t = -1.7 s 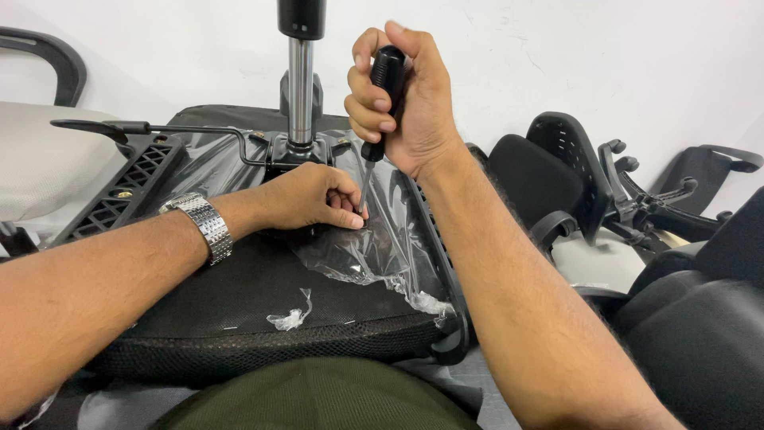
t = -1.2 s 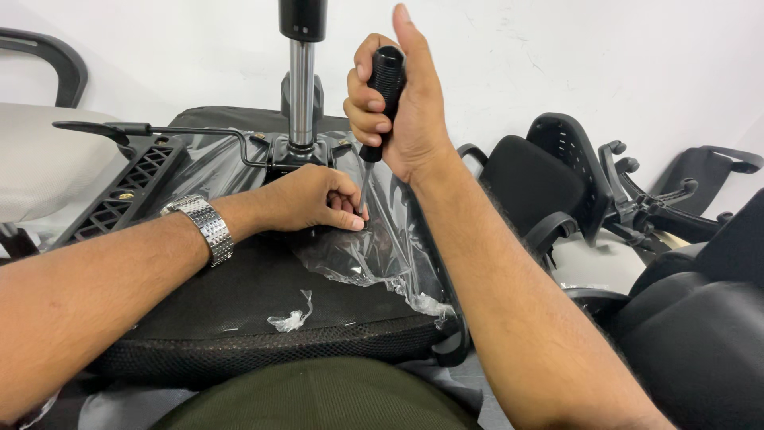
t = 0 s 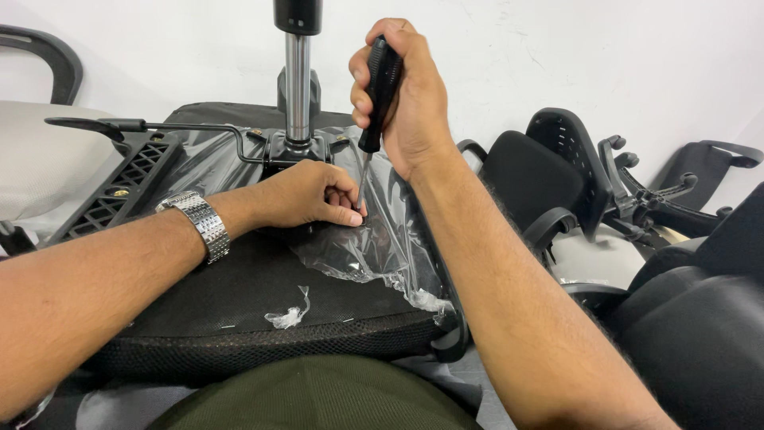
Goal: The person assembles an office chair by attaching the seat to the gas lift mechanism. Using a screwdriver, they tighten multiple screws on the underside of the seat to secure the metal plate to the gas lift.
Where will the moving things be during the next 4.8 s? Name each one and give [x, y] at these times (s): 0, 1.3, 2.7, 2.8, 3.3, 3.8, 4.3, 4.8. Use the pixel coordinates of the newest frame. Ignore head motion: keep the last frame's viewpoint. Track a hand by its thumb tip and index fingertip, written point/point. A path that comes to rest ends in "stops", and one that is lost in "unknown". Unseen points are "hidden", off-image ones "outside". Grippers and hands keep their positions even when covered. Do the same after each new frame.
right hand: [396, 28]/[376, 46] [391, 35]/[367, 39] [401, 21]/[374, 58] [397, 12]/[365, 48] [397, 16]/[372, 55] [400, 20]/[368, 62] [391, 18]/[367, 57] [425, 12]/[380, 63]

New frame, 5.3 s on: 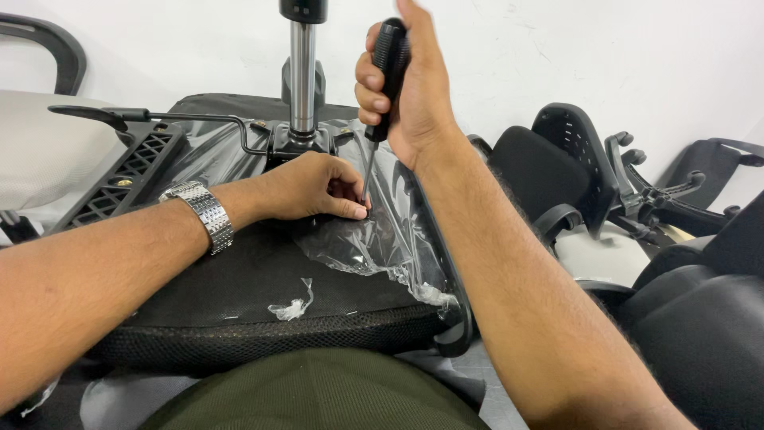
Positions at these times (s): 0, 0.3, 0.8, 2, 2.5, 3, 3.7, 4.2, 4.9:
right hand: [408, 1]/[375, 52] [411, 11]/[364, 53] outside/[367, 55] [400, 2]/[367, 48] [432, 8]/[378, 59] [426, 7]/[371, 52] [396, 24]/[380, 44] [396, 26]/[378, 44] [420, 40]/[381, 58]

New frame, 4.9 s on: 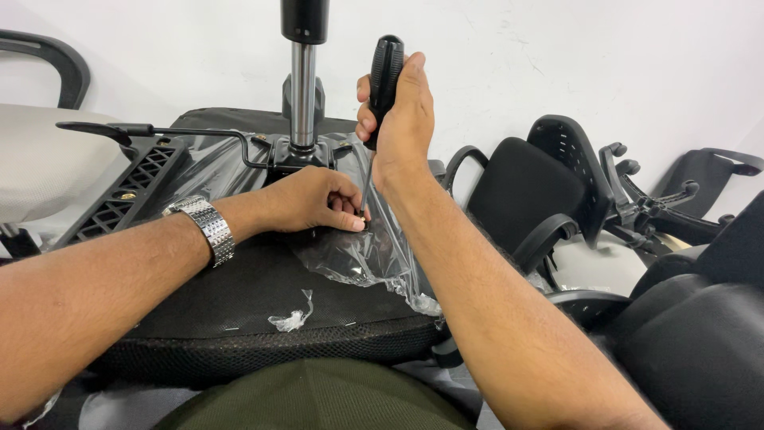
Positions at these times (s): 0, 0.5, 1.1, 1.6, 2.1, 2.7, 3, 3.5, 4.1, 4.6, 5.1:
right hand: [418, 58]/[380, 74] [402, 49]/[377, 66] [376, 55]/[374, 68] [365, 59]/[373, 67] [359, 65]/[366, 73] [401, 62]/[355, 69] [376, 66]/[376, 79] [376, 65]/[378, 76] [389, 63]/[355, 73] [385, 57]/[371, 71] [395, 64]/[361, 71]

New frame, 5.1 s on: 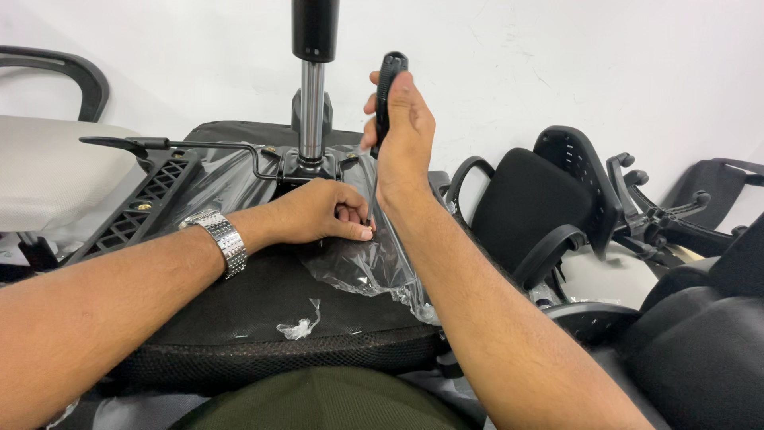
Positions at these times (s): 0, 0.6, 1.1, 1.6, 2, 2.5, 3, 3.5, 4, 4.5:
right hand: [403, 78]/[371, 85] [394, 78]/[381, 90] [379, 81]/[376, 93] [400, 79]/[366, 86] [398, 81]/[361, 88] [410, 82]/[374, 80] [394, 80]/[382, 88] [393, 86]/[386, 99] [391, 86]/[366, 92] [395, 88]/[367, 92]

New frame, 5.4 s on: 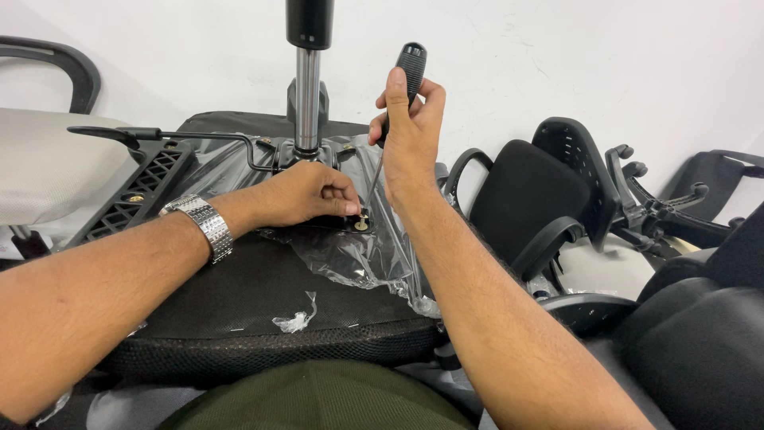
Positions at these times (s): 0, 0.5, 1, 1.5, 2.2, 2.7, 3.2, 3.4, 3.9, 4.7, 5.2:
black-handled screwdriver: [388, 124] [383, 122] [386, 125] [385, 124] [403, 123] [396, 136] [388, 150] [388, 153] [375, 163] [369, 170] [370, 170]
small screw with brass washer: [362, 222] [361, 222] [362, 222] [361, 222] [347, 235] [347, 235] [353, 239] [354, 236] [331, 125] [334, 138] hidden
left hand: [355, 212]/[355, 212] [358, 221]/[356, 218] [359, 223]/[362, 212] [358, 224]/[362, 216] [367, 203]/[364, 204] [356, 210]/[361, 201] [345, 243]/[357, 236] [344, 238]/[346, 235] [324, 126]/[330, 127] [332, 139]/[325, 137] [327, 138]/[317, 148]
right hand: [402, 75]/[399, 85] [395, 72]/[385, 82] [411, 75]/[387, 85] [403, 80]/[392, 88] [432, 75]/[417, 93] [419, 82]/[406, 108] [406, 92]/[395, 115] [397, 98]/[390, 117] [342, 119]/[340, 131] [338, 139]/[334, 147] [336, 140]/[337, 148]

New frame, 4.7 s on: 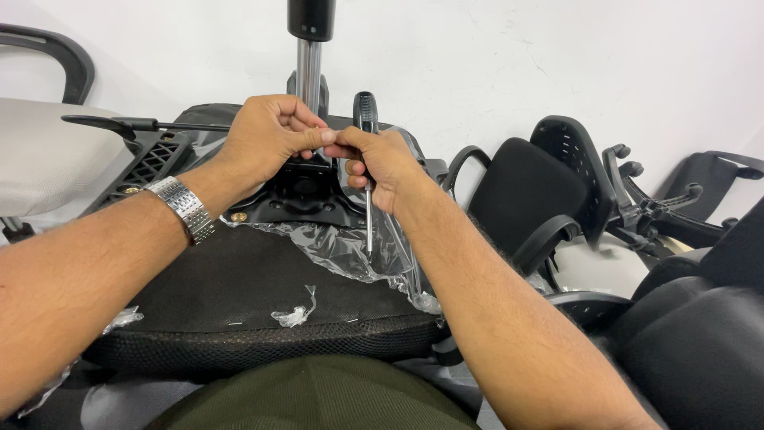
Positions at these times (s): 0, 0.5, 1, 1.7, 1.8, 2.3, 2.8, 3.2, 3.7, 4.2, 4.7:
black-handled screwdriver: [368, 167] [369, 168] [366, 172] [371, 169] [370, 168] [299, 96] [242, 105] [238, 107] stops
left hand: [332, 136]/[324, 134] [326, 135]/[316, 145] [324, 143]/[319, 146] [308, 188]/[299, 184] [306, 185]/[297, 183] [268, 114]/[263, 122] [225, 71]/[228, 110] [209, 70]/[236, 126] [219, 81]/[229, 135] [239, 106]/[248, 132] [237, 108]/[248, 132]
right hand: [337, 136]/[333, 144] [335, 137]/[336, 146] [329, 146]/[323, 148] [342, 133]/[349, 143] [341, 129]/[354, 139] [299, 39]/[283, 64] [230, 46]/[237, 70] [227, 52]/[235, 70] [226, 50]/[237, 74] [217, 51]/[226, 72] [222, 61]/[229, 80]

